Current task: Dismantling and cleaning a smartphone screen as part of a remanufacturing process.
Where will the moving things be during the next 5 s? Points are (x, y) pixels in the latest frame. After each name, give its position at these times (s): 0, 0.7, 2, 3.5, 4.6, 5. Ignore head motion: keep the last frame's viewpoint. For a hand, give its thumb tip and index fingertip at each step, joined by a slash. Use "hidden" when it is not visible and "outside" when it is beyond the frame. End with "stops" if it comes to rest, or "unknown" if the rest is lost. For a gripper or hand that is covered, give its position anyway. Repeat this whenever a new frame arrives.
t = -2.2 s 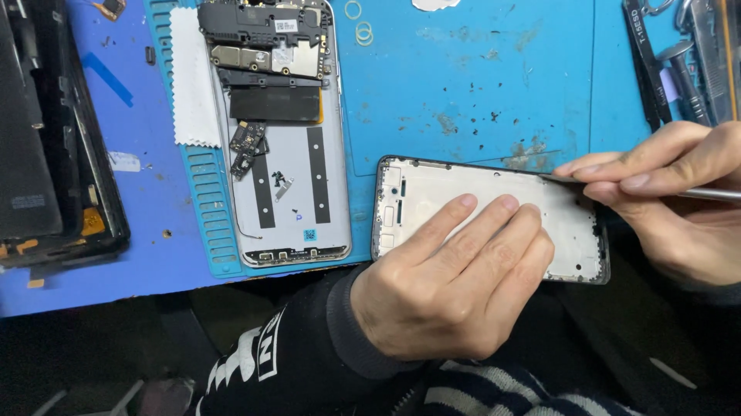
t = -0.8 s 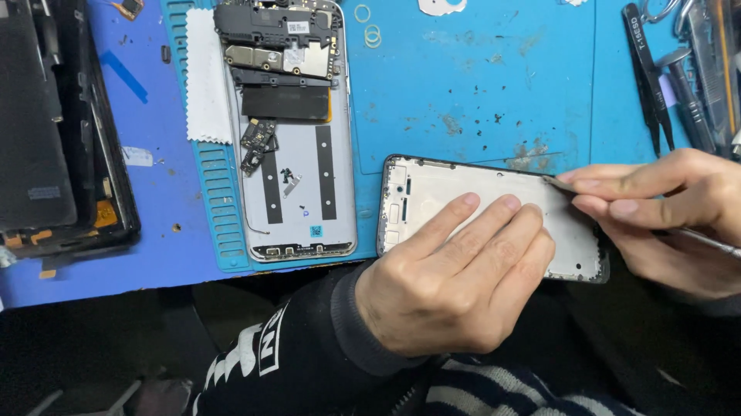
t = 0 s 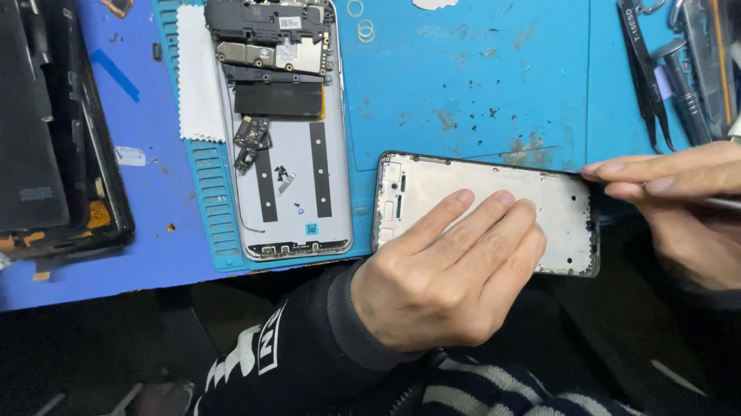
white phone midframe with black rim: (487, 214) (490, 215) (485, 220) (476, 228) stops
metal pry spudger: (706, 201) (686, 227) (652, 225) (633, 230) (647, 202) (620, 196)
left hand: (524, 250)/(526, 226) (525, 253)/(532, 227) (516, 266)/(525, 238) (511, 271)/(515, 243) stops
right hand: (619, 179)/(638, 188) (612, 193)/(615, 205) (585, 201)/(574, 199) (559, 205)/(567, 201) (570, 178)/(589, 186) (561, 183)/(547, 189)

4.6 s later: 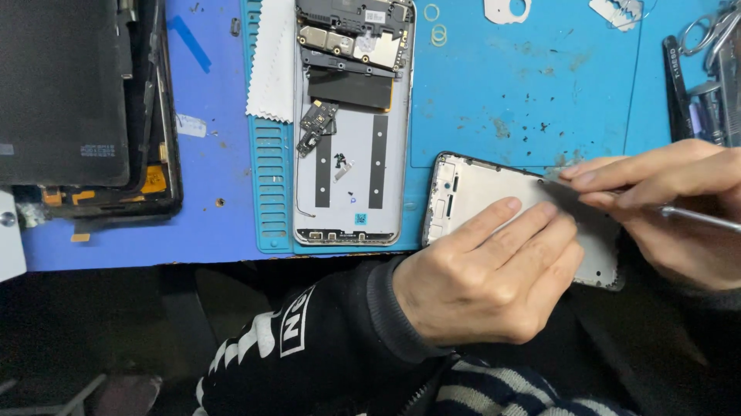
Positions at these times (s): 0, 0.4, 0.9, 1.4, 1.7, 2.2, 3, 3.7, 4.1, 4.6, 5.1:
white phone midframe with black rim: (523, 221) (524, 219) (525, 218) (526, 213) (551, 226) (567, 231) (567, 228) (536, 220) (537, 217) (541, 220) (553, 221)
metal pry spudger: (671, 213) (644, 207) (657, 213) (699, 158) (584, 149) (552, 158) (657, 122) (624, 151) (597, 151) (648, 137) (730, 196)
left hand: (556, 262)/(556, 243) (557, 258)/(556, 239) (557, 261)/(558, 237) (551, 256)/(558, 234) (572, 267)/(575, 243) (577, 268)/(588, 241) (577, 267)/(590, 241) (558, 259)/(573, 237) (556, 261)/(571, 238) (567, 267)/(580, 238) (555, 258)/(566, 227)
right hand: (598, 187)/(618, 195) (588, 192)/(574, 196) (591, 195)/(591, 201) (608, 144)/(583, 128) (546, 174)/(553, 162) (556, 178)/(538, 144) (606, 137)/(633, 122) (564, 177)/(554, 138) (547, 172)/(563, 152) (589, 141)/(626, 124) (705, 156)/(664, 166)

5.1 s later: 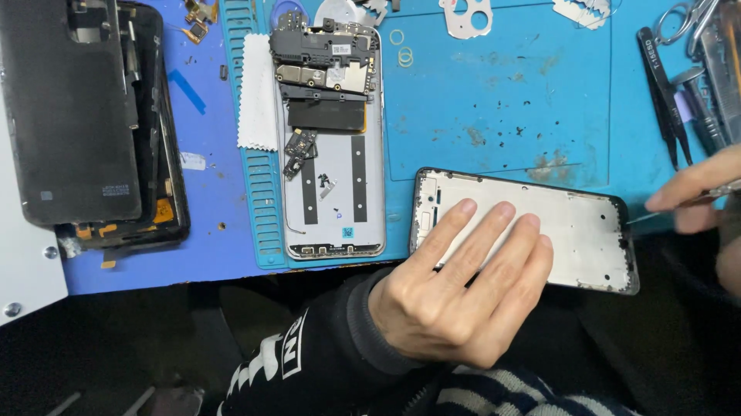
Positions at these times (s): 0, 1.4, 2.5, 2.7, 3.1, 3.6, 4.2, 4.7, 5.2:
white phone midframe with black rim: (523, 230) (498, 235) (500, 239) (499, 239) (498, 237) (498, 238) (501, 240) (500, 241) (493, 241)
metal pry spudger: (718, 192) (603, 246) (609, 246) (609, 247) (604, 243) (601, 243) (610, 240) (611, 241) (582, 239)
left hand: (527, 265)/(536, 235) (506, 281)/(516, 245) (510, 282)/(517, 248) (509, 283)/(516, 246) (510, 282)/(516, 246) (512, 284)/(520, 245) (506, 282)/(517, 246) (509, 282)/(518, 245) (505, 285)/(511, 252)
right hand: (688, 153)/(653, 164) (544, 229)/(544, 220) (539, 228)/(547, 222) (540, 229)/(545, 220) (542, 230)/(547, 222) (540, 228)/(545, 220) (542, 225)/(546, 221) (540, 224)/(545, 221) (512, 220)/(517, 213)

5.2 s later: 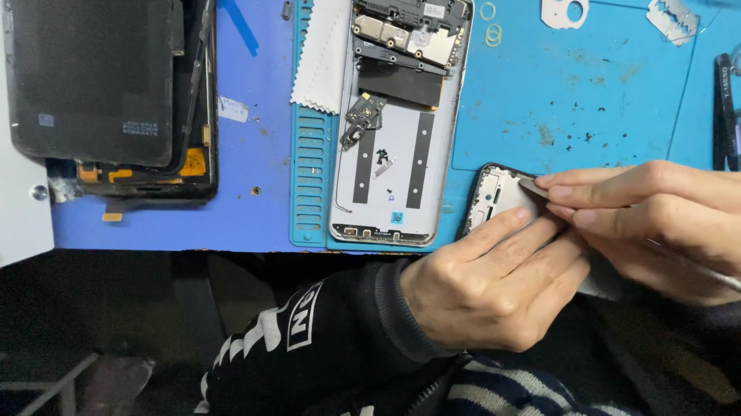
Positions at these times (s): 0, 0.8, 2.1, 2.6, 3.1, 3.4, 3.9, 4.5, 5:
white phone midframe with black rim: (555, 233) (553, 234) (561, 234) (565, 236) (559, 243) (564, 240) (572, 247) (563, 247) (564, 249)
metal pry spudger: (648, 243) (641, 239) (710, 187) (568, 245) (595, 221) (698, 168) (690, 159) (637, 264) (638, 263)
left hand: (563, 280)/(573, 248) (560, 280)/(565, 249) (559, 280)/(576, 245) (561, 276)/(570, 253) (560, 277)/(568, 250) (575, 283)/(578, 252) (584, 303)/(584, 256) (571, 291)/(571, 262) (570, 294)/(571, 263)
right hand: (568, 215)/(580, 208) (559, 216)/(577, 210) (635, 151)/(601, 128) (566, 209)/(527, 177) (549, 188)/(556, 165) (635, 155)/(680, 161) (630, 157)/(618, 147) (563, 241)/(561, 222) (563, 235)/(563, 219)

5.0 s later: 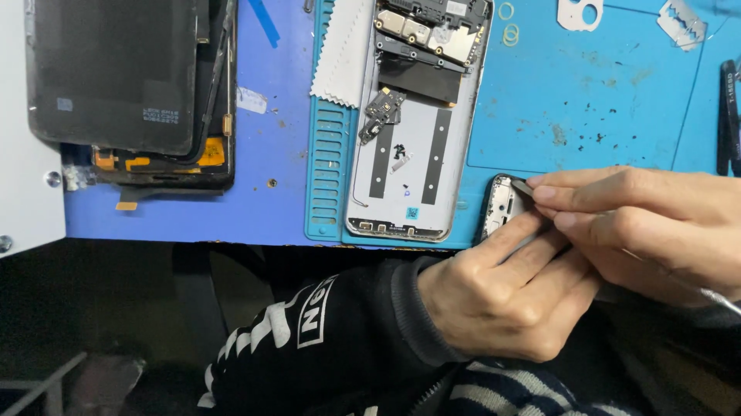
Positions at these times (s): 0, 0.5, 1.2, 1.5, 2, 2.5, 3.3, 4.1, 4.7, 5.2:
metal pry spudger: (643, 257) (639, 254) (632, 244) (635, 233) (633, 224) (635, 222) (583, 176) (545, 222) (568, 173) (519, 210)
left hand: (576, 288)/(577, 256) (575, 289)/(573, 257) (572, 287)/(583, 252) (569, 292)/(582, 248) (572, 285)/(576, 254) (573, 286)/(576, 257) (568, 288)/(578, 255) (558, 288)/(566, 260) (562, 285)/(579, 251) (566, 275)/(579, 251)
right hand: (568, 230)/(568, 214) (579, 243)/(565, 215) (557, 207)/(565, 209) (573, 214)/(578, 208) (562, 206)/(576, 207) (565, 207)/(573, 206) (539, 190)/(528, 154) (522, 189)/(530, 169) (521, 191)/(511, 152) (541, 176)/(521, 148)

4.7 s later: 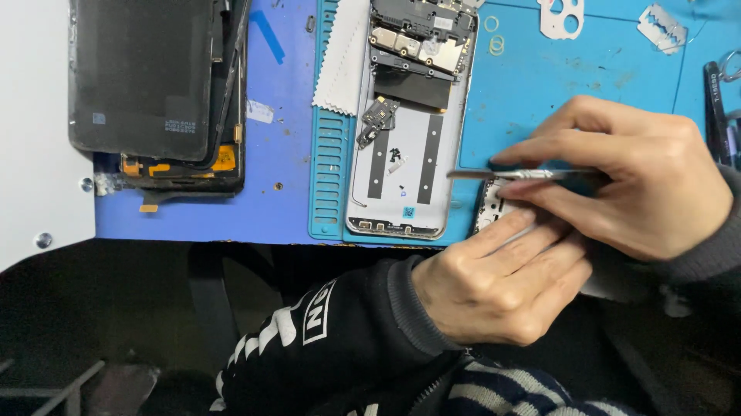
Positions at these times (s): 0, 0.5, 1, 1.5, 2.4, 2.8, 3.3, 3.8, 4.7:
white phone midframe with black rim: (564, 239) (564, 233) (563, 232) (588, 251) (596, 250) (605, 258) (560, 239) (557, 239) (546, 234)
metal pry spudger: (562, 174) (518, 211) (551, 194) (660, 173) outside (722, 210) (632, 244) (612, 242) (600, 244)
left hand: (558, 280)/(573, 247) (562, 270)/(573, 247) (557, 271)/(567, 252) (573, 285)/(595, 260) (572, 284)/(603, 266) (578, 287)/(612, 265) (556, 268)/(583, 248) (554, 269)/(576, 247) (543, 278)/(546, 250)
right hand: (518, 192)/(507, 156) (538, 178)/(518, 152) (528, 163)/(537, 145) (621, 169)/(645, 166) outside/(729, 151) (638, 196)/(661, 184) (562, 224)/(591, 222) (539, 212)/(562, 203) (524, 195)/(562, 206)

